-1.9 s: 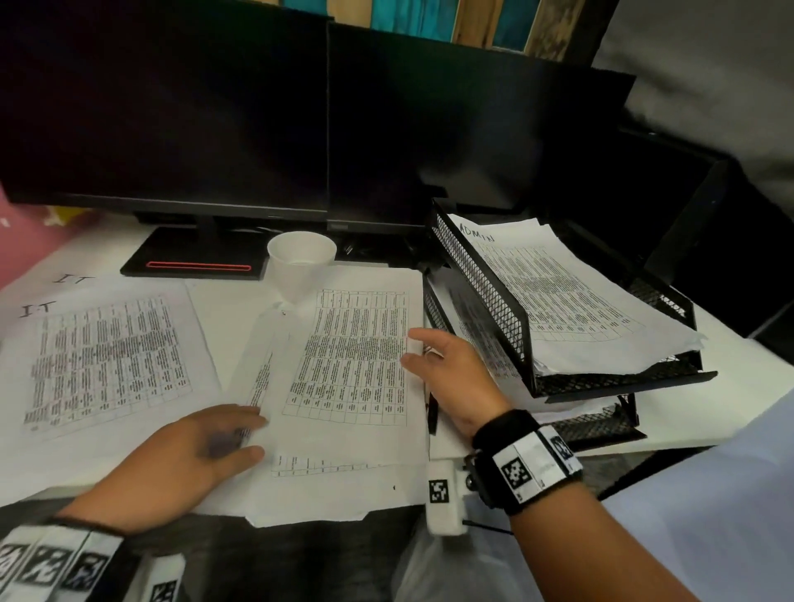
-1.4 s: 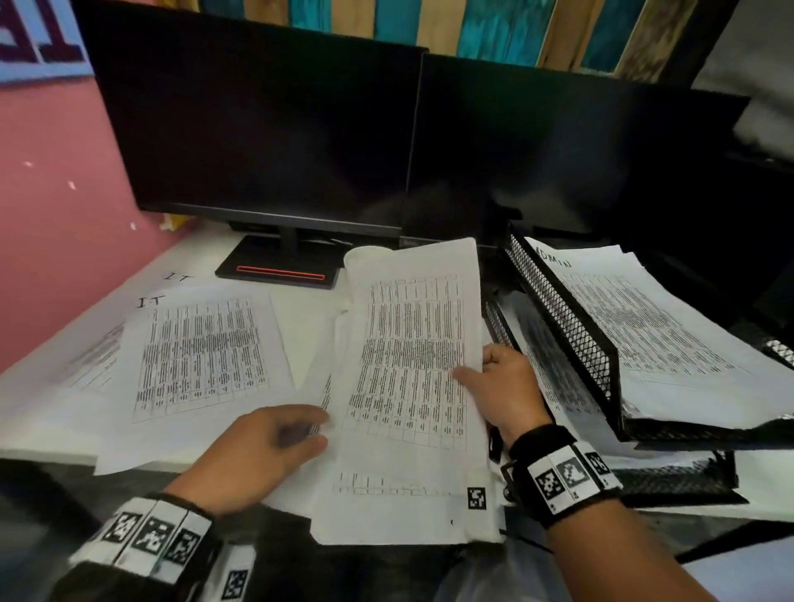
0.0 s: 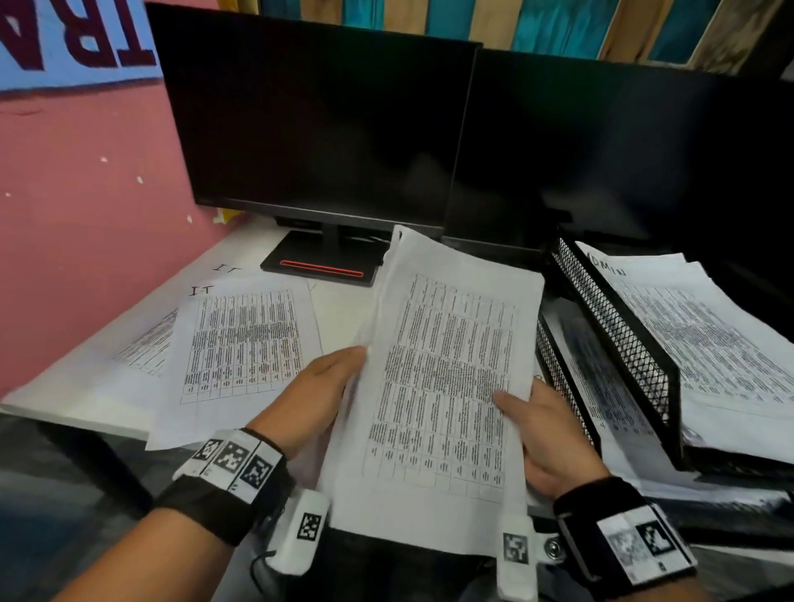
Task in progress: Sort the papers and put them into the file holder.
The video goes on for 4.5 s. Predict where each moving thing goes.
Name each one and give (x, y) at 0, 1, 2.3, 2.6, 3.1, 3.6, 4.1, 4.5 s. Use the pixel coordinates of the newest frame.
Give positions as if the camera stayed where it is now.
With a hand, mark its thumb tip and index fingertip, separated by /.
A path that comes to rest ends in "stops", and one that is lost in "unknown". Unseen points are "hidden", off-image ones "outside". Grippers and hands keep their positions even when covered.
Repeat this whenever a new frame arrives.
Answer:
stack of printed papers: (440, 385) (437, 399) (391, 404) (403, 387) (399, 374) (413, 430) (400, 442) (386, 431)
printed sheet marked IT: (239, 348) (239, 348) (239, 348) (264, 361) (260, 355) (283, 320) (357, 414) (368, 412)
left hand: (362, 349)/(387, 359) (296, 350)/(292, 373) (275, 402)/(282, 404) (241, 396)/(220, 359) (231, 401)/(200, 342) (199, 356)/(214, 348) (297, 394)/(298, 403) (281, 378)/(281, 363)
right hand: (494, 394)/(486, 368) (498, 410)/(487, 378) (446, 399)/(436, 372) (458, 392)/(448, 363) (453, 382)/(442, 354) (456, 415)/(443, 383) (457, 366)/(435, 367) (451, 417)/(434, 382)

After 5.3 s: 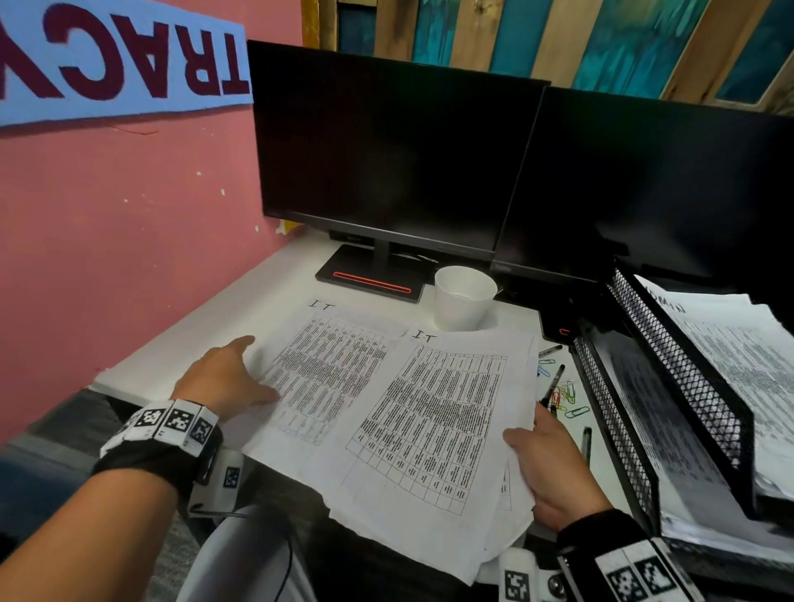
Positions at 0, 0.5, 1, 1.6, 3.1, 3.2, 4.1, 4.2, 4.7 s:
stack of printed papers: (440, 441) (437, 439) (429, 435) (442, 340) (420, 305) (429, 304) (535, 412) (573, 444) (771, 542)
printed sheet marked I.T: (320, 376) (286, 307) (416, 420) (447, 339) (429, 309) (437, 309) (555, 421) (592, 450) (793, 552)
left hand: (281, 398)/(250, 337) (220, 322)/(232, 316) (343, 397)/(356, 394) (366, 349)/(375, 326) (366, 335)/(373, 327) (375, 349)/(382, 348) (370, 369)/(383, 378) (367, 379)/(380, 384) (360, 379)/(377, 380)
right hand: (507, 441)/(490, 405) (507, 441)/(490, 405) (507, 406)/(494, 394) (508, 374)/(500, 338) (456, 395)/(461, 354) (455, 403)/(457, 365) (618, 497)/(601, 466) (676, 540)/(645, 509) outside

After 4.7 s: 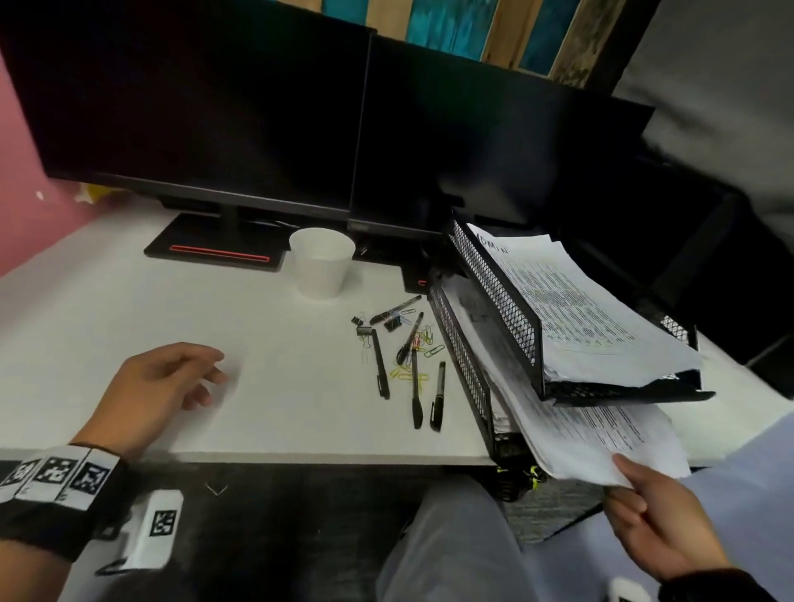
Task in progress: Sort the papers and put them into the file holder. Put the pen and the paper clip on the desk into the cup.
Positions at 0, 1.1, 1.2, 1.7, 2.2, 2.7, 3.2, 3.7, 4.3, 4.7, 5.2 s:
stack of printed papers: (564, 416) (457, 304) stops
white cup: (321, 261) (321, 261) (321, 261) (306, 271) (213, 351) (192, 396) (188, 400) (179, 401) (185, 405) (181, 395) (169, 401)
black pen: (380, 362) (380, 362) hidden hidden hidden (375, 372) (396, 318) (392, 314) (199, 387) (224, 383) (208, 388)
black pen: (416, 387) (416, 387) (416, 387) (416, 387) (416, 387) (416, 387) (416, 387) (390, 374) (181, 376) (227, 371) (210, 374)
left hand: (205, 357)/(225, 355) (204, 361)/(221, 362) (203, 362)/(219, 363) (203, 361)/(209, 351) (252, 404)/(204, 324) (231, 454)/(187, 364) (236, 461)/(189, 359) (227, 462)/(179, 363) (233, 463)/(182, 364) (228, 453)/(168, 362) (226, 458)/(166, 360)
right hand: (607, 459)/(636, 469) (343, 299)/(337, 282) (316, 274)/(321, 248) (317, 280)/(325, 285) (253, 374)/(253, 357) (370, 362)/(376, 343) (415, 335)/(415, 350) (390, 339)/(395, 341) (213, 313)/(209, 291) (384, 318)/(387, 309) (434, 375)/(435, 348)

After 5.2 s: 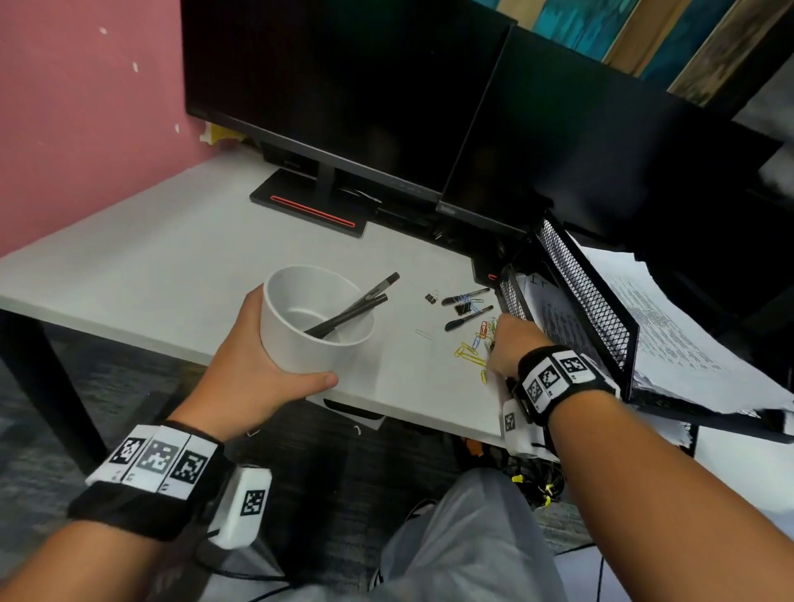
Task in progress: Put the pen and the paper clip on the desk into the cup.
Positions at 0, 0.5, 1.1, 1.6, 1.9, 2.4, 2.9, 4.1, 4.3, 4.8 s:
white cup: (315, 319) (312, 312) (322, 318) (337, 332) (323, 323) (320, 319) (314, 316) (325, 323) (327, 324) (314, 313)
black pen: (349, 315) (347, 311) (355, 319) (366, 329) (359, 320) (356, 317) (347, 315) (359, 322) (353, 325) (351, 310)
black capped pen: hidden hidden (481, 275) (342, 297) (350, 325) (348, 324) (341, 321) hidden hidden hidden
dark grip pen: (468, 318) (456, 321) (475, 295) (337, 304) (355, 325) (354, 325) (347, 324) hidden hidden hidden
white pen with blue label: (465, 297) (465, 297) (484, 272) (351, 300) (372, 327) (367, 324) (361, 322) (370, 329) (372, 331) (363, 318)
yellow paper clip: (469, 354) (469, 354) (469, 354) (469, 354) (469, 354) (469, 354) (461, 342) (383, 255) hidden hidden
left hand: (336, 384)/(294, 289) (333, 380)/(291, 282) (342, 387)/(302, 290) (356, 399)/(322, 303) (344, 390)/(304, 296) (335, 383)/(298, 293) (330, 382)/(295, 291) (340, 388)/(304, 290) (343, 390)/(307, 289) (333, 378)/(293, 284)
right hand: (501, 363)/(504, 339) (467, 310)/(478, 310) (484, 247)/(473, 252) (371, 231)/(368, 206) (469, 224)/(461, 211) (486, 365)/(471, 349) (489, 331)/(465, 329) (393, 261)/(388, 262) (358, 284)/(338, 277) (483, 342)/(464, 335)

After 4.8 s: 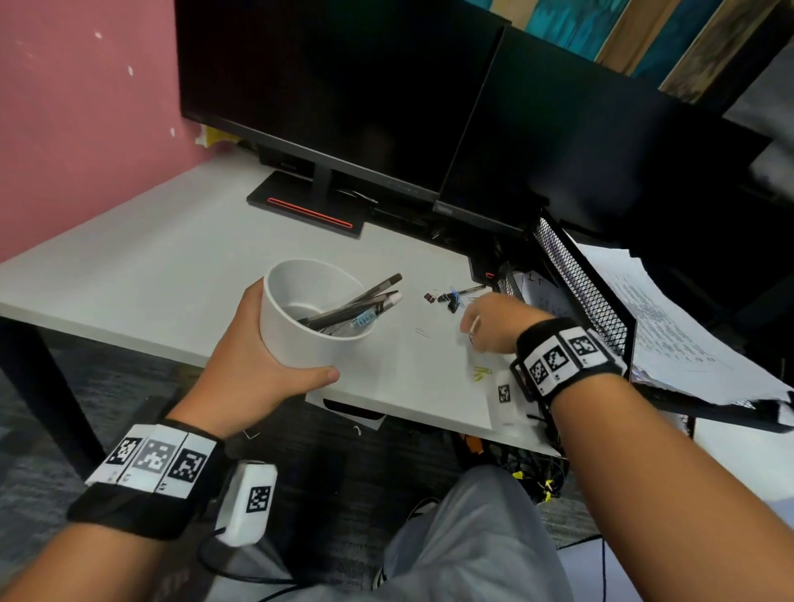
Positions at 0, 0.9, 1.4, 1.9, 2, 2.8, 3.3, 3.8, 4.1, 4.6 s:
white cup: (316, 314) (323, 319) (325, 322) (225, 274) (203, 268) (266, 291) (269, 296) (296, 307) (290, 305) (270, 296)
black pen: (352, 310) (359, 316) (360, 320) (264, 264) (243, 255) (302, 279) (304, 287) (328, 302) (323, 299) (306, 286)
black pen: (360, 299) (365, 305) (367, 309) (273, 251) (248, 246) (300, 273) (302, 280) (326, 295) (322, 292) (305, 278)
white pen with blue label: (365, 318) (369, 324) (371, 327) (281, 265) (262, 257) (309, 288) (310, 295) (334, 310) (328, 308) (312, 294)
yellow paper clip: (480, 374) (419, 313) (370, 265) (354, 286) (351, 290) (329, 321) stops
small black binder clip: (429, 297) (429, 297) (429, 297) hidden hidden hidden (424, 302) (314, 256) hidden hidden
left hand: (336, 378)/(295, 286) (340, 387)/(301, 290) (343, 388)/(306, 292) (264, 335)/(204, 250) (247, 327)/(182, 243) (292, 351)/(244, 262) (295, 356)/(248, 269) (316, 368)/(271, 277) (312, 365)/(267, 276) (296, 357)/(249, 266)
right hand: (483, 340)/(464, 333) (473, 377)/(467, 372) (380, 260)/(377, 251) (344, 268)/(331, 263) (323, 303)/(307, 284) (432, 288)/(433, 293) (425, 298)/(437, 299) (324, 247)/(325, 248) (358, 230)/(314, 210) (430, 339)/(420, 329)

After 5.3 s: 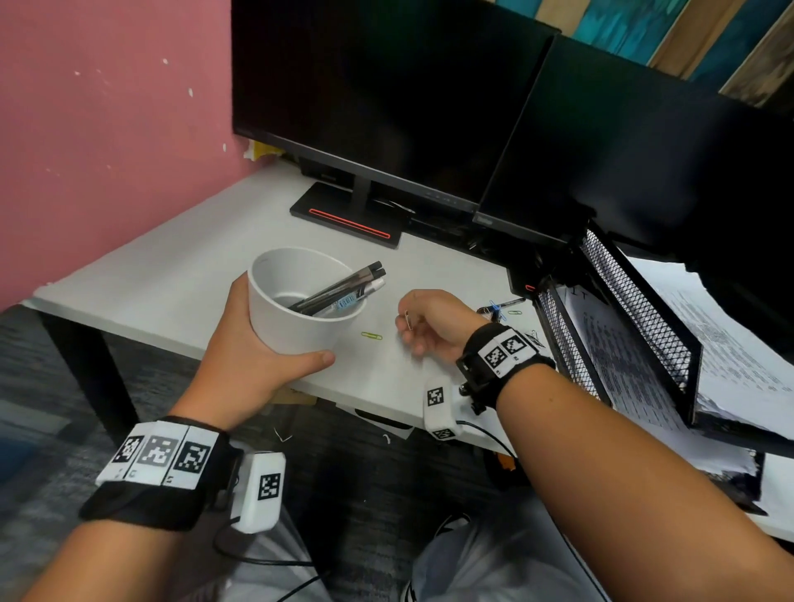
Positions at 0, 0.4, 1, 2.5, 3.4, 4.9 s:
white cup: (305, 300) (309, 303) (333, 319) (360, 329) (367, 336) (360, 329)
black pen: (340, 290) (343, 294) (355, 318) (391, 325) (400, 332) (395, 326)
black pen: (339, 283) (342, 286) (355, 311) (390, 317) (399, 324) (394, 318)
white pen with blue label: (347, 300) (348, 304) (369, 324) (395, 335) (402, 342) (397, 335)
red paper clip: hidden (516, 340) hidden (482, 349) (380, 321) hidden
left hand: (333, 363)/(283, 275) (334, 365)/(283, 275) (355, 382)/(312, 289) (377, 395)/(338, 298) (387, 400)/(348, 304) (378, 397)/(342, 299)
right hand: (410, 322)/(408, 315) (366, 343)/(374, 344) (400, 347)/(408, 353) (502, 354)/(489, 351) (413, 262)/(405, 257) (524, 329)/(517, 331)

